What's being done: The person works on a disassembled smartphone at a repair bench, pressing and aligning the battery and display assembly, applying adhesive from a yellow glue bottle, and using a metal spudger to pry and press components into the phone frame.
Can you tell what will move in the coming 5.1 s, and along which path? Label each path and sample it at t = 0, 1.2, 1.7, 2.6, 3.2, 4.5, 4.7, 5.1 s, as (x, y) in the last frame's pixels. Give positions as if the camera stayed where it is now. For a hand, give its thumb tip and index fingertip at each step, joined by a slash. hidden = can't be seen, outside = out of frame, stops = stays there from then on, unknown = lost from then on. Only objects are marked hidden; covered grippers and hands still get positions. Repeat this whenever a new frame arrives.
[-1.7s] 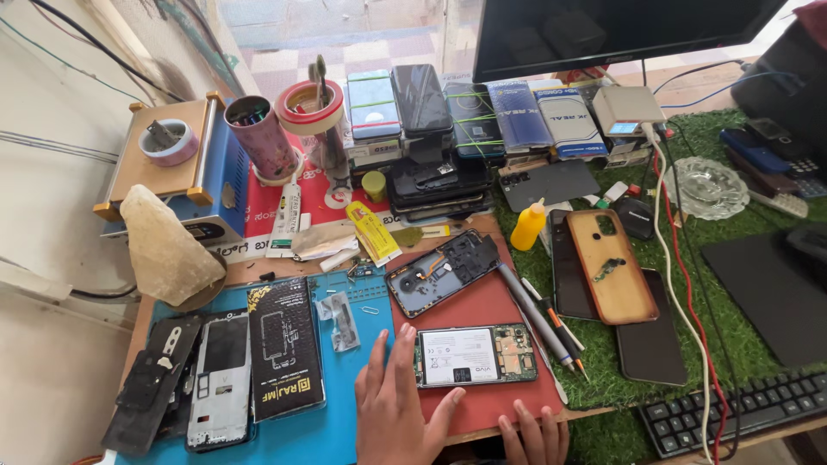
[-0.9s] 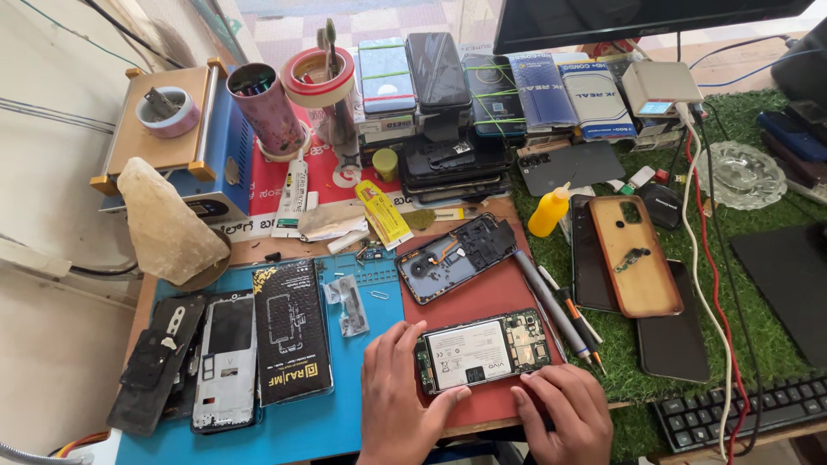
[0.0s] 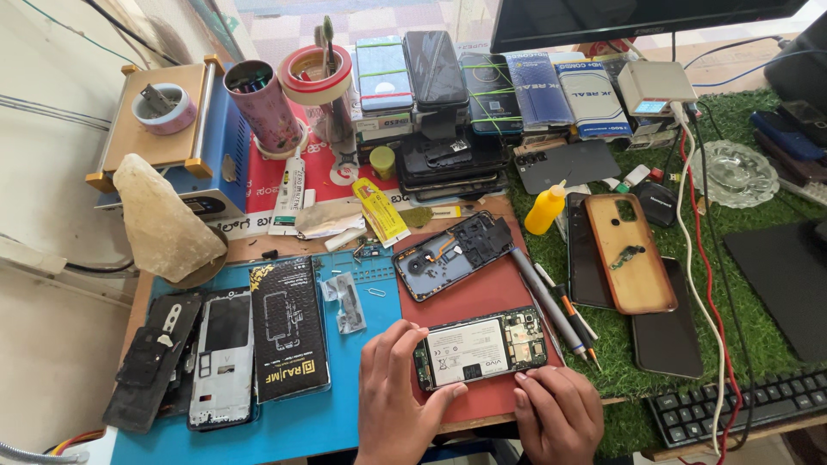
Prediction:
opened smartphone with white battery: (481, 349) (475, 348) (470, 354) (457, 336) stops
left hand: (461, 390)/(421, 331) (465, 394)/(417, 340) (458, 361)/(427, 366) (467, 354)/(465, 333) (461, 358)/(464, 339) stops

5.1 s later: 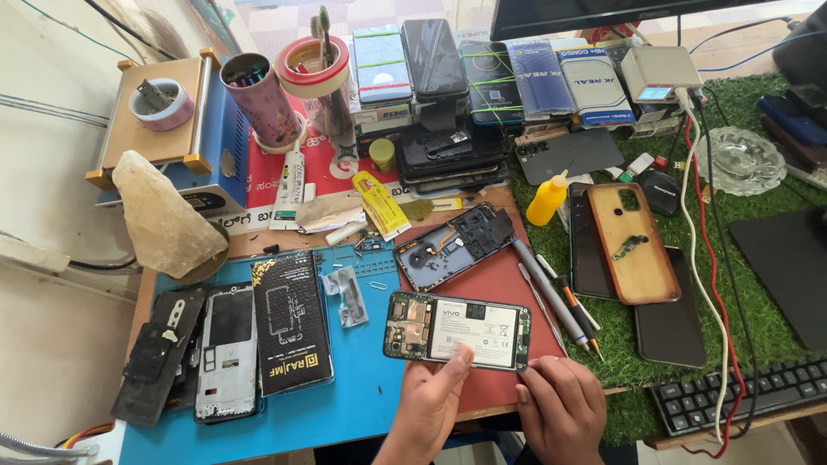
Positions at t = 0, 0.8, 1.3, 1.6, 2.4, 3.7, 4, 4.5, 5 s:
opened smartphone with white battery: (456, 331) (473, 329) (474, 348) (479, 332) stops
thin metal spudger: (543, 310) (543, 310) (543, 310) (543, 310) (556, 302) (563, 310) stops
left hand: (462, 353)/(462, 329) (467, 320)/(469, 294) (472, 314)/(471, 309) (481, 301)/(478, 294) (474, 308)/(467, 307) (455, 369)/(445, 317) stops
right hand: (520, 383)/(525, 366) (516, 382)/(520, 363) (517, 382)/(525, 365) (516, 383)/(529, 364) (520, 376)/(545, 350) (475, 365)/(485, 340) (475, 365)/(483, 340) stops

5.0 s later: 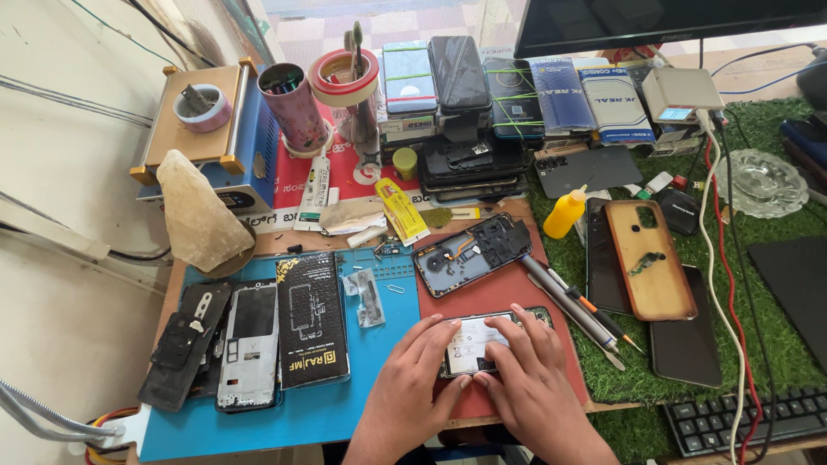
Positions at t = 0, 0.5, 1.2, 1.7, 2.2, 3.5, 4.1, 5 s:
left hand: (463, 378)/(456, 324) (461, 383)/(455, 326) (463, 377)/(458, 323) (480, 376)/(478, 363) (479, 375)/(474, 367) (480, 386)/(478, 375) (483, 362)/(481, 344) (468, 375)/(478, 361)
right hand: (481, 374)/(490, 348) (503, 376)/(496, 358) (496, 386)/(491, 363) (493, 383)/(490, 360) (497, 388)/(496, 351) (500, 381)/(496, 347) (523, 349)/(511, 328) (528, 345)/(515, 323)

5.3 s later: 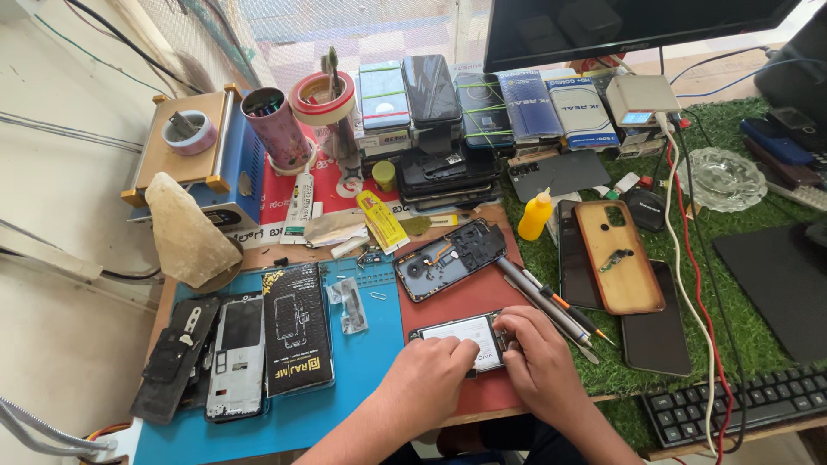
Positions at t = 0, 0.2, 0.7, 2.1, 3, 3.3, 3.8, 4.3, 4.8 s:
right hand: (514, 347)/(502, 325) (513, 348)/(501, 324) (502, 352)/(497, 330) (483, 375)/(482, 359) (493, 385)/(486, 372) (493, 388)/(486, 373) (493, 389)/(490, 378) (485, 386)/(487, 374) (499, 387)/(489, 357)

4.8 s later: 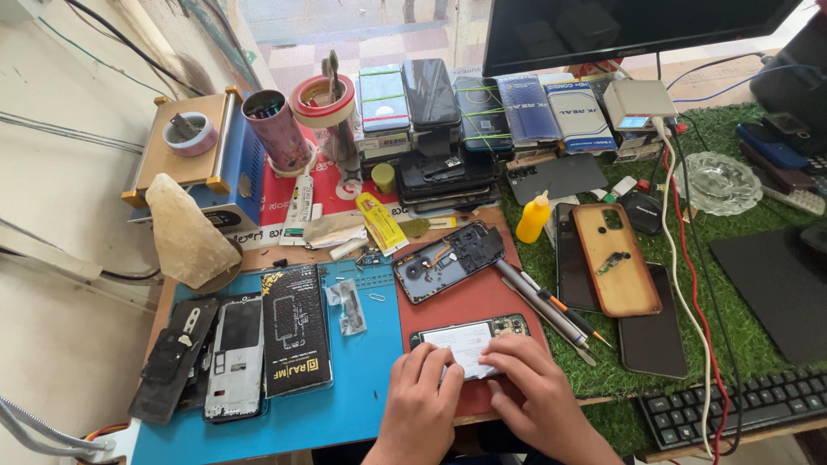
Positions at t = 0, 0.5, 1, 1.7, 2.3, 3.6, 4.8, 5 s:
left hand: (446, 392)/(456, 371) (447, 399)/(454, 377) (447, 394)/(441, 372) (444, 388)/(446, 378) (444, 397)/(444, 369) (436, 394)/(435, 373) (463, 420)/(443, 388) (481, 407)/(470, 374)
right hand: (497, 389)/(487, 359) (489, 388)/(487, 370) (492, 391)/(487, 376) (486, 389)/(484, 373) (485, 388)/(486, 373) (465, 397)/(457, 379) (515, 393)/(506, 365) (504, 392)/(500, 372)

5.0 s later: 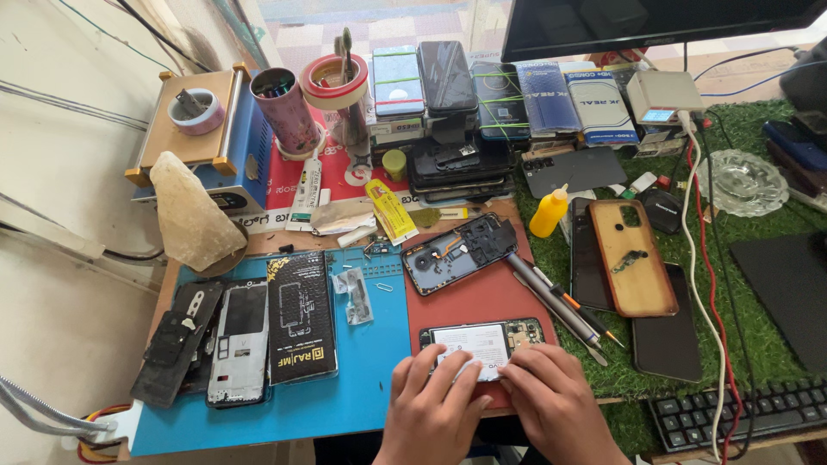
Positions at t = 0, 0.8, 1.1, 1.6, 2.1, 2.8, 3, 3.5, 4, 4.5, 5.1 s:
left hand: (484, 401)/(474, 367) (495, 385)/(490, 365) (483, 384)/(489, 364) (482, 394)/(476, 355) (465, 398)/(467, 384) (466, 414)/(466, 391) (466, 408)/(466, 387) (470, 410)/(466, 390) (465, 386)/(453, 386) (465, 370)/(460, 353) (457, 386)/(463, 369)
right hand: (508, 387)/(505, 366) (507, 383)/(506, 362) (505, 382)/(509, 366) (506, 387)/(505, 371) (501, 384)/(505, 372) (483, 396)/(479, 374) (485, 387)/(482, 370) (488, 386)/(486, 377) (482, 385)/(480, 376) (481, 386)/(477, 372) (480, 378)/(479, 369)

